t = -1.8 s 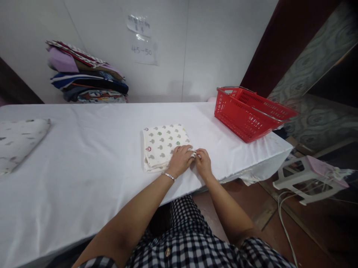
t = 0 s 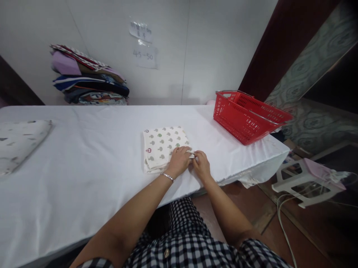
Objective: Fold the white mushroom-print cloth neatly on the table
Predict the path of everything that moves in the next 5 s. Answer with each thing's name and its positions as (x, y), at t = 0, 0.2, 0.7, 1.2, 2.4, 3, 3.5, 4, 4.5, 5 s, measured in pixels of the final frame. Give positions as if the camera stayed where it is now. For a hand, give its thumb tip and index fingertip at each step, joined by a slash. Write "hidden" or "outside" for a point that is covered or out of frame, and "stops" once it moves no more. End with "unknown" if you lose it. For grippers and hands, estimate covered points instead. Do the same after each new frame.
left hand: (189, 158)/(192, 156) (187, 157)/(190, 156) (187, 157)/(191, 157) (191, 158)/(192, 158) (180, 155)/(184, 154) (186, 158)/(186, 158) (186, 159)/(185, 159) (187, 158)/(187, 157) (186, 159)/(188, 157) (190, 160)/(190, 155)

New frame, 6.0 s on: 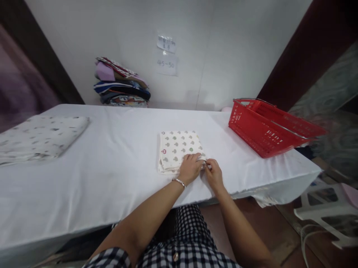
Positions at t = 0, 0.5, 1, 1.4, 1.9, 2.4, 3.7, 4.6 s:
left hand: (202, 165)/(203, 163) (191, 170)/(194, 165) (165, 165)/(161, 169) (161, 164)/(158, 170) (163, 164)/(158, 155) (173, 168)/(175, 164) (179, 167)/(180, 166) (179, 167)/(180, 165)
right hand: (206, 165)/(204, 164) (205, 166)/(204, 165) (205, 166)/(205, 163) (205, 166)/(204, 163) (205, 165)/(202, 160) (206, 165)/(204, 159) (201, 165)/(199, 162) (198, 161)/(196, 162)

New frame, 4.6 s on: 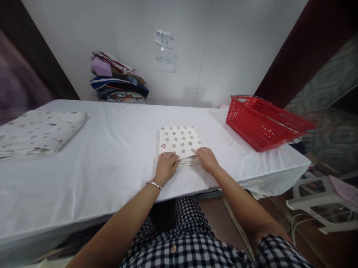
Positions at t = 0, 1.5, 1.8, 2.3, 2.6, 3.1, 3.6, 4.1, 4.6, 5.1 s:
folded white mushroom-print cloth: (180, 144) (180, 145) (181, 146) (181, 146) (181, 146) (180, 147) (170, 148) stops
left hand: (179, 160)/(180, 159) (176, 163)/(176, 164) (180, 161)/(181, 154) (178, 165)/(179, 156) (167, 163)/(171, 164) (165, 152)/(158, 146) (157, 159)/(151, 151) (158, 164)/(147, 155) (160, 145)/(158, 138) (174, 153)/(173, 145)
right hand: (197, 155)/(195, 156) (198, 162)/(193, 161) (199, 164)/(194, 161) (176, 152)/(175, 146) (176, 154)/(176, 147) (192, 154)/(195, 146) (186, 150)/(188, 140) (164, 178)/(159, 163) (167, 179)/(162, 167) (176, 152)/(176, 145)

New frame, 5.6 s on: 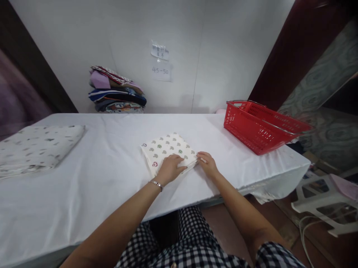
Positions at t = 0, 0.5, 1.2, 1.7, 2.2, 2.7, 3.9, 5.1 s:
left hand: (185, 166)/(184, 161) (188, 165)/(187, 163) (190, 160)/(189, 163) (197, 160)/(191, 160) (198, 160)/(200, 156) (197, 159)/(198, 155) (198, 159)/(199, 160) (189, 164)/(187, 164)

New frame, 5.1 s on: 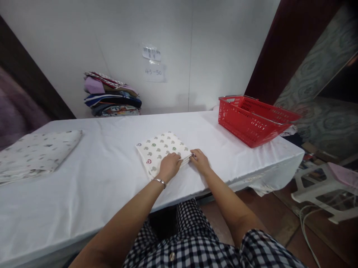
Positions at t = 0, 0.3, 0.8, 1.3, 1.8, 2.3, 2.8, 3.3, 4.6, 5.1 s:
left hand: (181, 160)/(180, 160) (182, 156)/(182, 158) (183, 157)/(186, 157) (187, 155)/(188, 156) (188, 156)/(190, 157) (190, 158)/(189, 157) (188, 156)/(188, 157) (187, 156)/(188, 156) (175, 165)/(174, 168) (168, 173)/(169, 172)
right hand: (192, 156)/(189, 152) (193, 156)/(189, 154) (193, 156)/(190, 153) (193, 157)/(190, 153) (193, 157)/(190, 153) (193, 157)/(189, 153) (192, 156)/(188, 153) (192, 156)/(189, 154) (193, 157)/(190, 155) (174, 161)/(172, 155)

